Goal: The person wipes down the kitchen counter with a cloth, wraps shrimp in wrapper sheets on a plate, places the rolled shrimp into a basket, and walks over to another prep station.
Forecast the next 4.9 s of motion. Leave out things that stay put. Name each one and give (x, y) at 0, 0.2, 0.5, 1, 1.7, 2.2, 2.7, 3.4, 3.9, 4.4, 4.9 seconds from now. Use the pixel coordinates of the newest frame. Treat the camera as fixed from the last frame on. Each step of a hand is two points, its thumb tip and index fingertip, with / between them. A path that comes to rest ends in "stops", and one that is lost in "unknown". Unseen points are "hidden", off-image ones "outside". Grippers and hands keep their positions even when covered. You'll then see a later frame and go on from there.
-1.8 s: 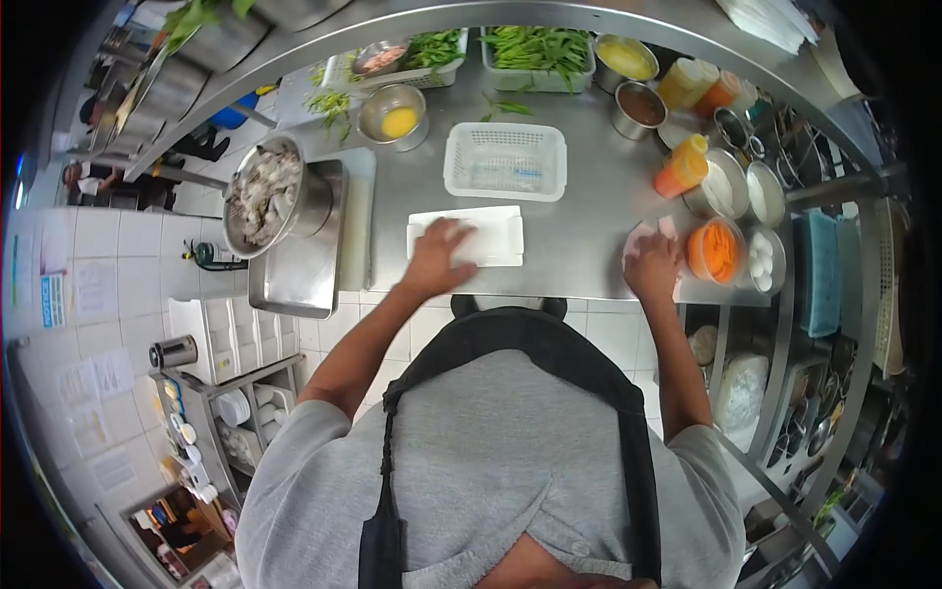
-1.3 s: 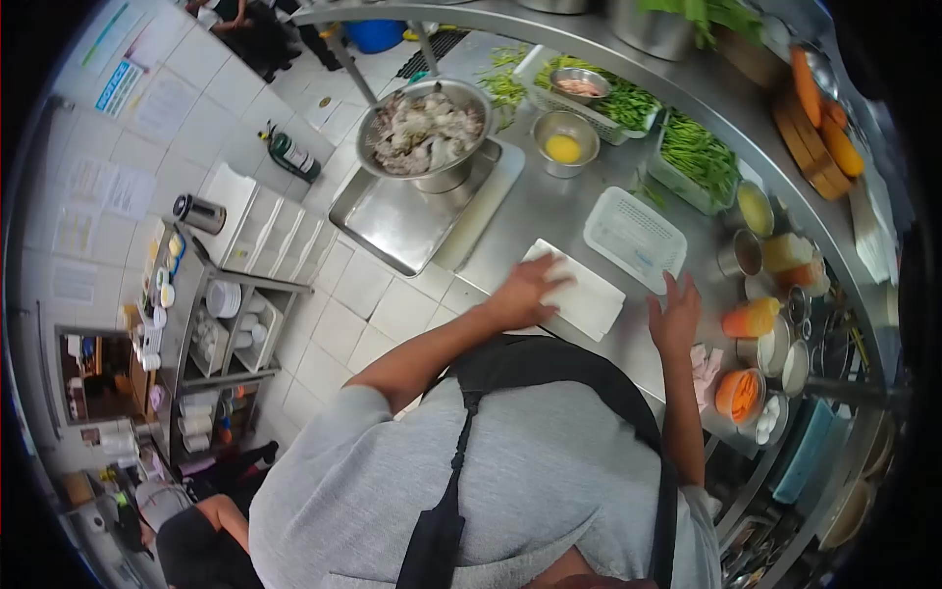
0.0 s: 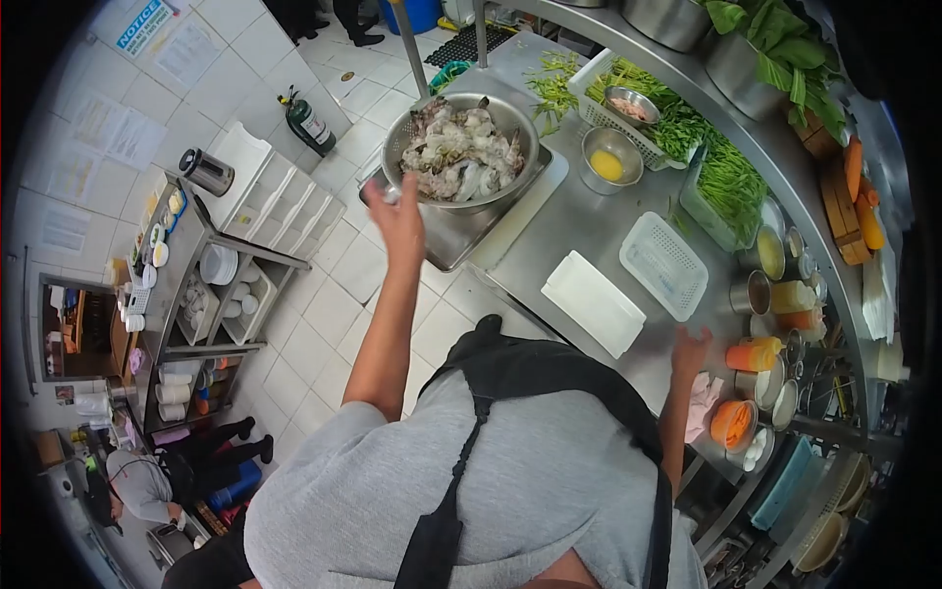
raw peeled shrimp: hidden hidden (471, 139) (585, 215) (609, 299) (601, 299) (605, 303) (600, 298) (599, 302) (592, 299) (586, 296)
left hand: (404, 180)/(389, 177) (431, 136)/(411, 114) (486, 159)/(481, 148) (591, 226)/(587, 210) (598, 309)/(612, 291) (605, 311)/(608, 309) (604, 311)/(609, 304) (597, 304)/(601, 304) (583, 299)/(589, 292) stops
right hand: (682, 323)/(702, 324) (688, 311)/(693, 313) (685, 314)/(684, 313) (629, 306)/(641, 281) (612, 317)/(621, 300) (615, 318)/(615, 316) (615, 320)/(615, 315) (609, 311)/(610, 312) (608, 320)/(613, 314) (594, 305)/(594, 308) (586, 301)/(588, 300)

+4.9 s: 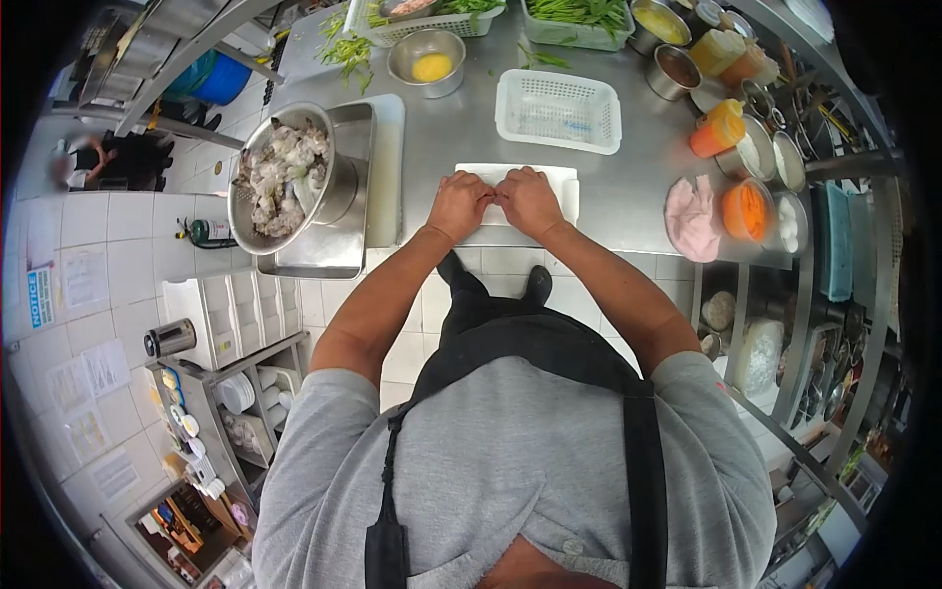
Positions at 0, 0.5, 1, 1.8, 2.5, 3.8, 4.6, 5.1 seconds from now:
raw peeled shrimp: (495, 196) (497, 195) (500, 194) (512, 197) (515, 195) (517, 195) (502, 198) (511, 199)
left hand: (487, 197)/(490, 194) (483, 197)/(484, 197) (482, 196)/(478, 198) (519, 203)/(518, 200) (526, 201)/(522, 200) (521, 204)/(520, 187) (480, 206)/(481, 200) (482, 206)/(482, 200)
right hand: (498, 200)/(500, 197) (498, 198)/(499, 200) (499, 199)/(500, 201) (529, 199)/(529, 198) (534, 199)/(533, 197) (534, 198)/(534, 190) (527, 197)/(529, 201) (545, 206)/(540, 197)

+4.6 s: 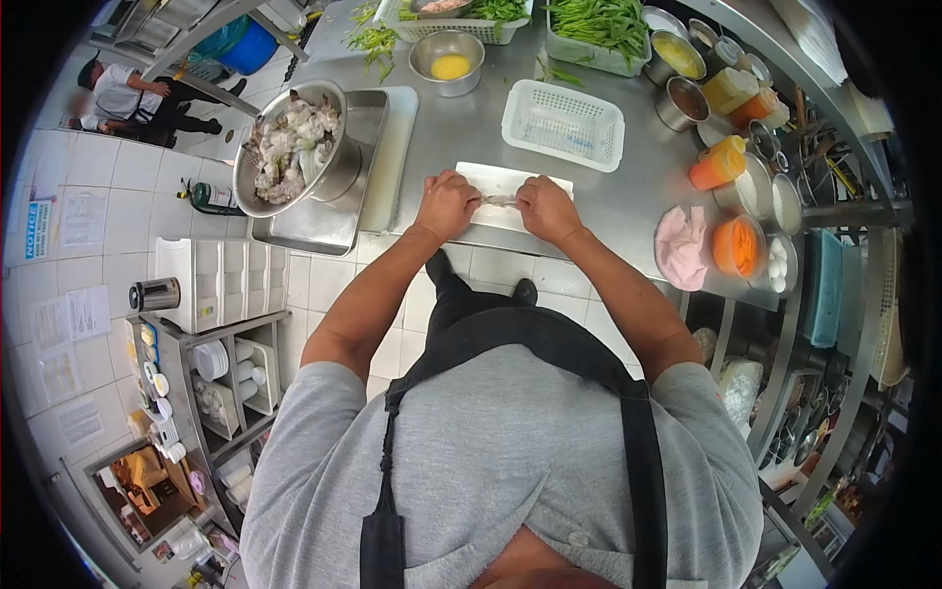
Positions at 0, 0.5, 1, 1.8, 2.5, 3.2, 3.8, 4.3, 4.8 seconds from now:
raw peeled shrimp: (497, 200) (506, 202) (554, 138) (558, 146) stops
raw peeled shrimp: hidden hidden hidden hidden hidden (281, 125) (520, 198) (522, 199) (501, 200)
left hand: (475, 205)/(476, 199) (476, 205)/(477, 199) (523, 130)/(526, 129) (531, 152)/(553, 139) (427, 91)/(421, 55) (275, 119)/(275, 116) (516, 201)/(518, 190) (525, 206)/(529, 200) (497, 205)/(497, 201)
right hand: (521, 202)/(522, 206) (537, 213)/(534, 203) (590, 143)/(584, 136) (569, 168)/(569, 146) (564, 167)/(559, 134) (534, 186)/(529, 163) (536, 203)/(534, 192) (541, 206)/(537, 203) (507, 206)/(508, 206)

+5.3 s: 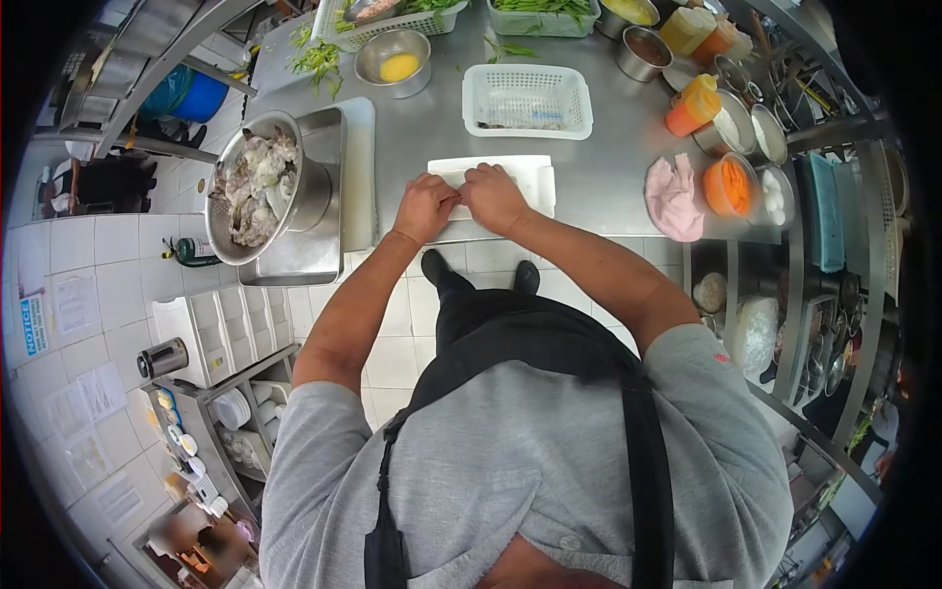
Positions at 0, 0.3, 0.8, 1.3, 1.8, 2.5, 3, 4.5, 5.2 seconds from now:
raw peeled shrimp: (458, 196) (460, 195) (480, 193) (490, 195) (461, 196) (490, 148) (526, 122) hidden (519, 123)
raw peeled shrimp: hidden hidden hidden hidden hidden hidden hidden (235, 185) (486, 194)
left hand: (455, 200)/(455, 196) (448, 206)/(447, 200) (489, 196)/(489, 192) (505, 198)/(504, 191) (443, 206)/(447, 196) (458, 153)/(461, 146) (485, 117)/(489, 118) (205, 176)/(210, 168) (471, 202)/(472, 184)
right hand: (465, 199)/(469, 199) (462, 201)/(466, 202) (503, 196)/(500, 195) (518, 195)/(513, 193) (492, 198)/(491, 195) (534, 149)/(524, 146) (555, 116)/(550, 115) (513, 153)/(505, 148) (506, 197)/(497, 185)

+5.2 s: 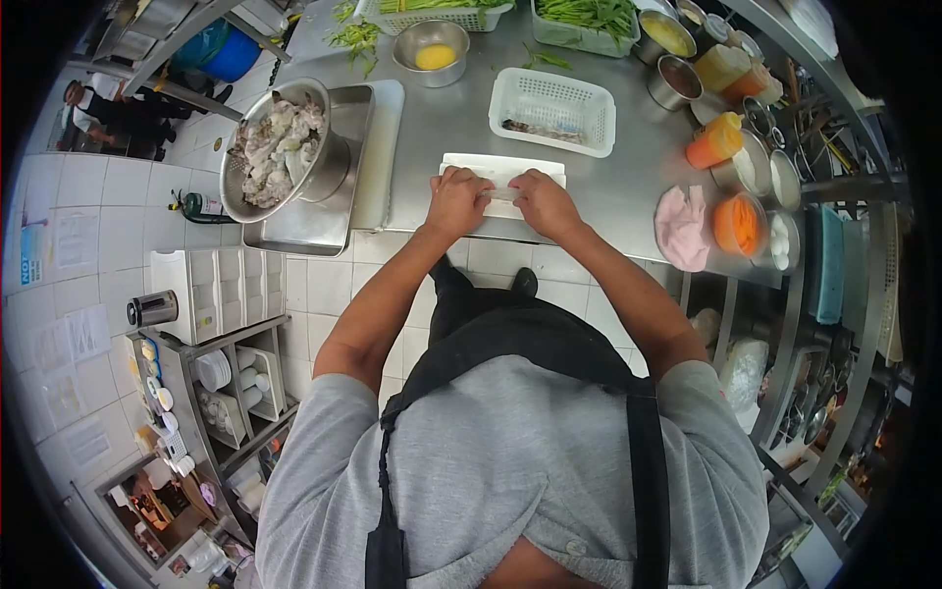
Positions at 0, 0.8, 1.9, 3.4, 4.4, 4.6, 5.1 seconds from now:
raw peeled shrimp: (500, 193) (515, 188) (475, 184) (504, 189) (483, 193) (492, 187) (552, 120)
left hand: (485, 199)/(488, 182) (512, 198)/(513, 193) (468, 193)/(469, 189) (501, 200)/(498, 184) (452, 198)/(451, 193) (456, 190)/(455, 187) (514, 114)/(516, 115)
right hand: (519, 200)/(513, 186) (525, 199)/(525, 197) (478, 193)/(482, 193) (516, 199)/(518, 191) (511, 197)/(510, 191) (528, 194)/(523, 189) (582, 123)/(575, 120)

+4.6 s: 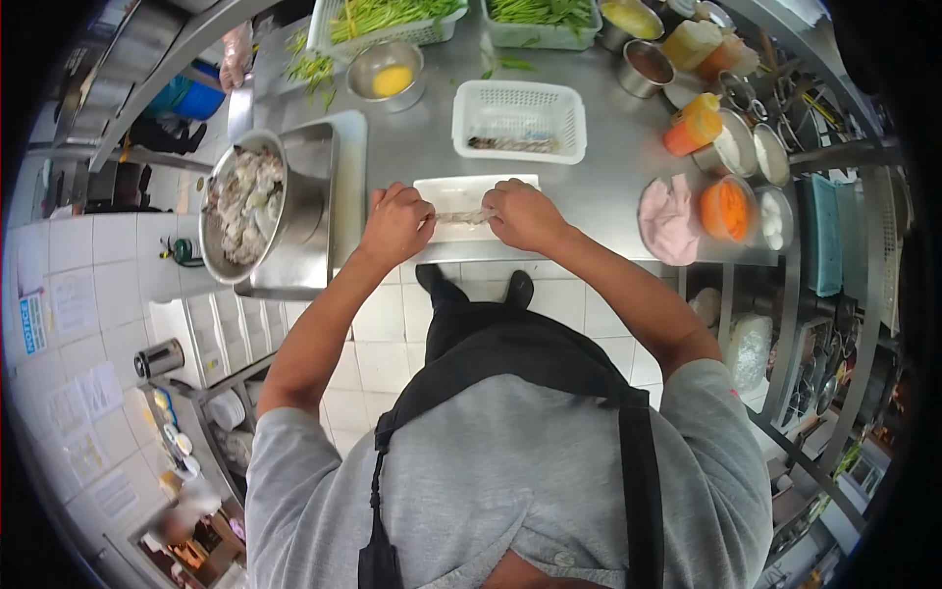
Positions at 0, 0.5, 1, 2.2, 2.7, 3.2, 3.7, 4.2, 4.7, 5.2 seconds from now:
raw peeled shrimp: (462, 216) (517, 133) (503, 131) hidden (513, 137) stops
raw peeled shrimp: hidden hidden hidden (256, 167) (395, 155) (483, 209) (486, 211) (482, 211) (477, 212) (466, 210)
left hand: (428, 221)/(427, 218) (479, 129)/(481, 130) (463, 123)/(488, 109) (259, 163)/(256, 166) (366, 147)/(362, 136) (479, 223)/(477, 196) (488, 213)/(491, 208) (478, 215)/(478, 207) (472, 216)/(473, 205) (460, 218)/(461, 212)
right hand: (502, 216)/(495, 210) (551, 129)/(543, 126) (532, 128)/(515, 122) (441, 150)/(431, 136) (408, 188)/(407, 152) (499, 218)/(494, 201) (499, 213)/(499, 210) (490, 220)/(490, 209) (488, 217)/(488, 208) (474, 218)/(476, 213)

